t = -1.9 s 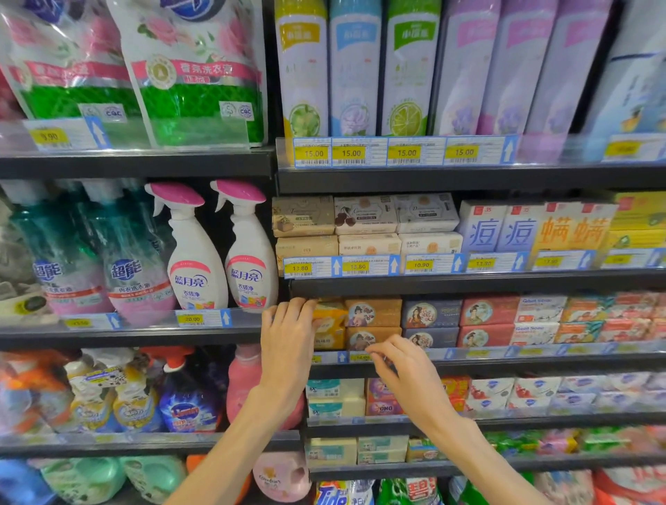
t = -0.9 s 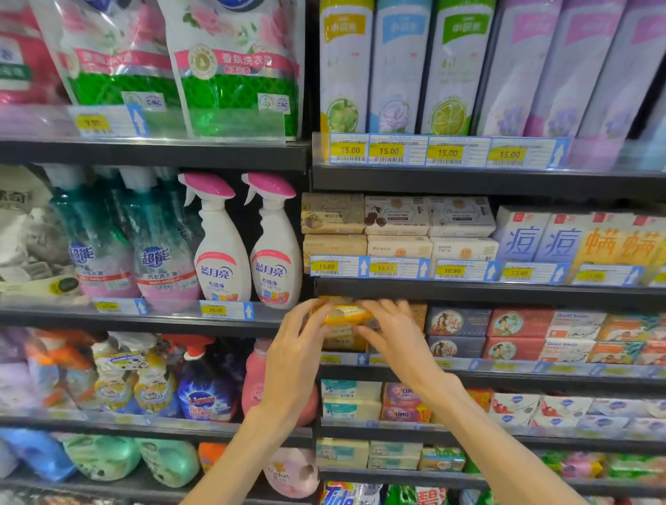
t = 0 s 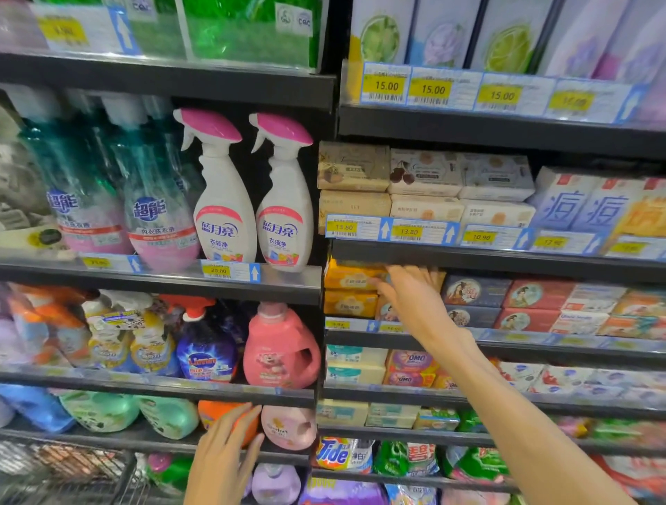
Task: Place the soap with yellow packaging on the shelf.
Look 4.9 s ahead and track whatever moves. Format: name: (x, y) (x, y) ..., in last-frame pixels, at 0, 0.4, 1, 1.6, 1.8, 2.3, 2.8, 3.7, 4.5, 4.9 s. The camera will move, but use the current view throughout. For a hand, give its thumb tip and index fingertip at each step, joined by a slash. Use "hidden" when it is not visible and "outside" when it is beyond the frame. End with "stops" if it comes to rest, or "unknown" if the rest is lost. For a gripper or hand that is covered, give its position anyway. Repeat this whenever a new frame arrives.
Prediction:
left hand: (261, 436)/(260, 413) (278, 410)/(277, 384) (277, 386)/(279, 361) (282, 385)/(283, 360) (287, 384)/(290, 356) (344, 370)/(348, 341) (409, 337)/(402, 310) (380, 331)/(370, 308) (347, 309)/(351, 288) (344, 280)/(331, 257)
right hand: (374, 281)/(381, 275) (373, 278)/(379, 274) (370, 278)/(375, 272) (370, 279)/(369, 260) (374, 285)/(376, 262) (420, 333)/(418, 310) (420, 335)/(420, 316) (396, 335)/(393, 314) (387, 303)/(383, 286) (378, 283)/(392, 268)

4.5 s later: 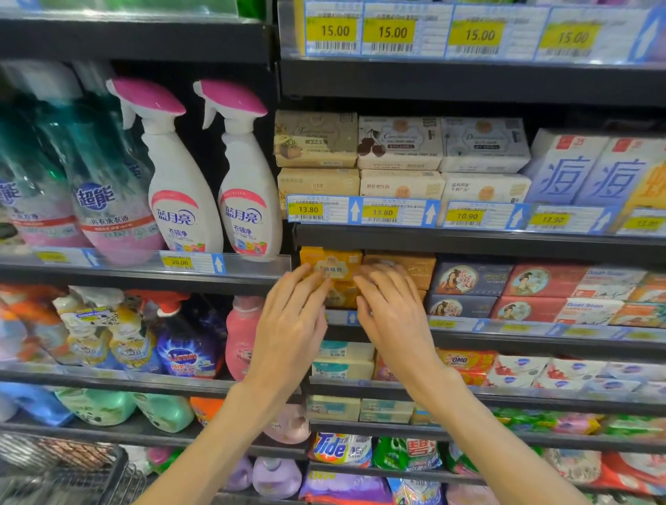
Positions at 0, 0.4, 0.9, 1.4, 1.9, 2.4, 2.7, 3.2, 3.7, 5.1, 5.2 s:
left hand: (319, 301)/(323, 278) (318, 269)/(303, 245) (313, 268)/(302, 249) (331, 277)/(326, 259) (375, 270)/(369, 248) (372, 269)/(365, 251) (402, 305)/(404, 281) (478, 351)/(480, 323) (475, 342)/(463, 311) (498, 326)/(487, 296) (499, 321)/(484, 289)
right hand: (365, 294)/(361, 274) (356, 272)/(373, 254) (352, 264)/(363, 252) (373, 273)/(390, 256) (427, 273)/(450, 257) (426, 270)/(445, 249) (443, 298)/(457, 272) (525, 346)/(530, 320) (537, 342)/(533, 317) (556, 317)/(545, 295) (553, 312)/(540, 291)

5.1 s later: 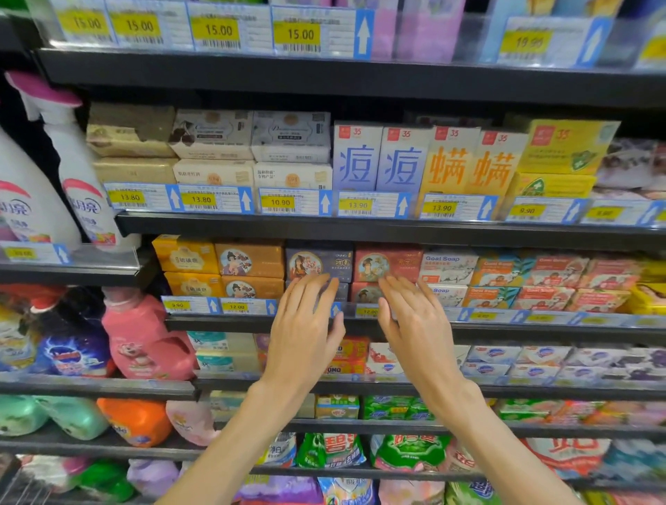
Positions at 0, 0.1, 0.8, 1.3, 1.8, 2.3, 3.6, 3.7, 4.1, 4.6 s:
left hand: (334, 309)/(328, 282) (338, 305)/(328, 276) (342, 313)/(325, 278) (290, 265)/(279, 240) (289, 265)/(279, 240) (289, 262)/(278, 244) (290, 263)/(281, 239) (290, 263)/(280, 239) (315, 271)/(308, 241) (366, 262)/(353, 239)
right hand: (387, 299)/(386, 281) (384, 295)/(384, 277) (379, 299)/(378, 280) (344, 270)/(360, 243) (343, 264)/(357, 243) (343, 265)/(357, 245) (341, 265)/(356, 245) (342, 265)/(355, 243) (355, 267)/(374, 244) (412, 266)/(431, 254)

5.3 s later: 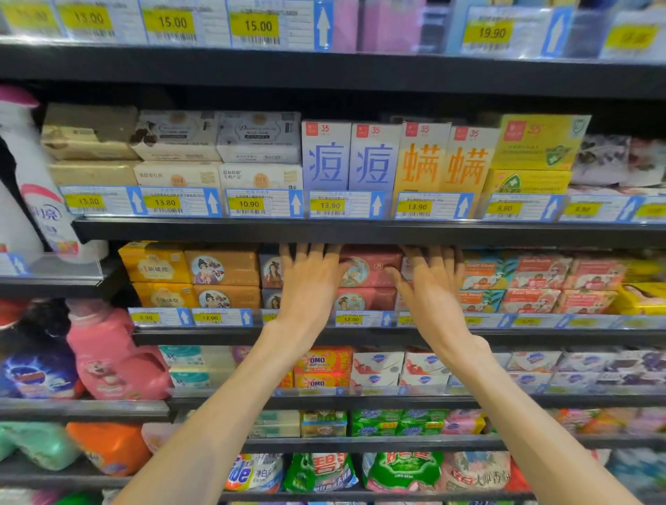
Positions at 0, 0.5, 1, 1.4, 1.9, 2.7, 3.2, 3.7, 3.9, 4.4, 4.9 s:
left hand: (342, 270)/(330, 243) (341, 271)/(331, 245) (407, 335)/(403, 300) (464, 345)/(447, 307) (460, 336)/(441, 301) (467, 284)/(456, 261) (466, 282)/(454, 251) (412, 282)/(406, 256) (413, 281)/(404, 255) (407, 271)/(396, 257) (407, 271)/(399, 255)
right hand: (391, 266)/(407, 245) (393, 268)/(408, 246) (424, 311)/(436, 285) (486, 333)/(488, 309) (481, 325)/(475, 303) (503, 281)/(520, 264) (498, 281)/(513, 259) (455, 300)/(448, 282) (462, 292)/(457, 274) (443, 269)/(446, 250) (443, 270)/(446, 255)

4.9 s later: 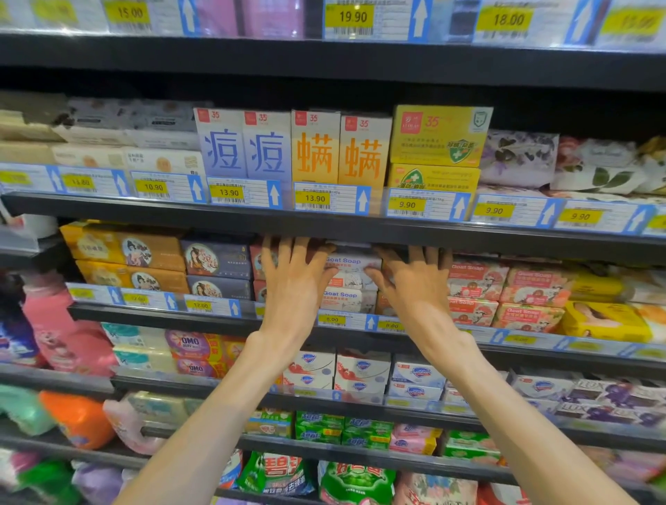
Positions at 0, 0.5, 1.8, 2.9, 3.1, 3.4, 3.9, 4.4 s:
left hand: (329, 268)/(323, 251) (328, 269)/(318, 256) (395, 278)/(377, 262) (494, 358)/(496, 325) (497, 351)/(487, 316) (495, 350)/(482, 319) (465, 303)/(457, 275) (459, 276)/(430, 272)
right hand: (369, 270)/(379, 256) (371, 267)/(378, 253) (423, 275)/(443, 267) (517, 345)/(528, 321) (527, 348)/(531, 323) (532, 346)/(534, 325) (519, 297)/(524, 281) (489, 276)/(497, 259)

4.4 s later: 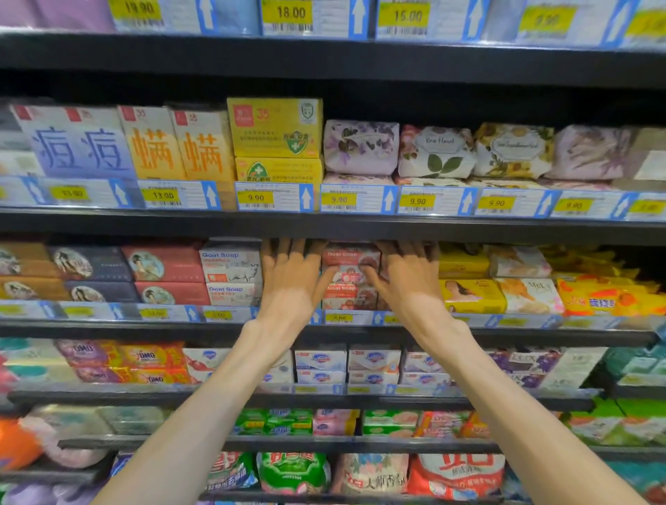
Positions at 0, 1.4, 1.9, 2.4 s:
left hand: (334, 264)/(315, 262) (381, 275)/(368, 250) (397, 264)/(379, 257) (397, 264)/(374, 269)
right hand: (364, 262)/(377, 245) (412, 266)/(433, 250) (428, 269)/(446, 278) (427, 270)/(445, 282)

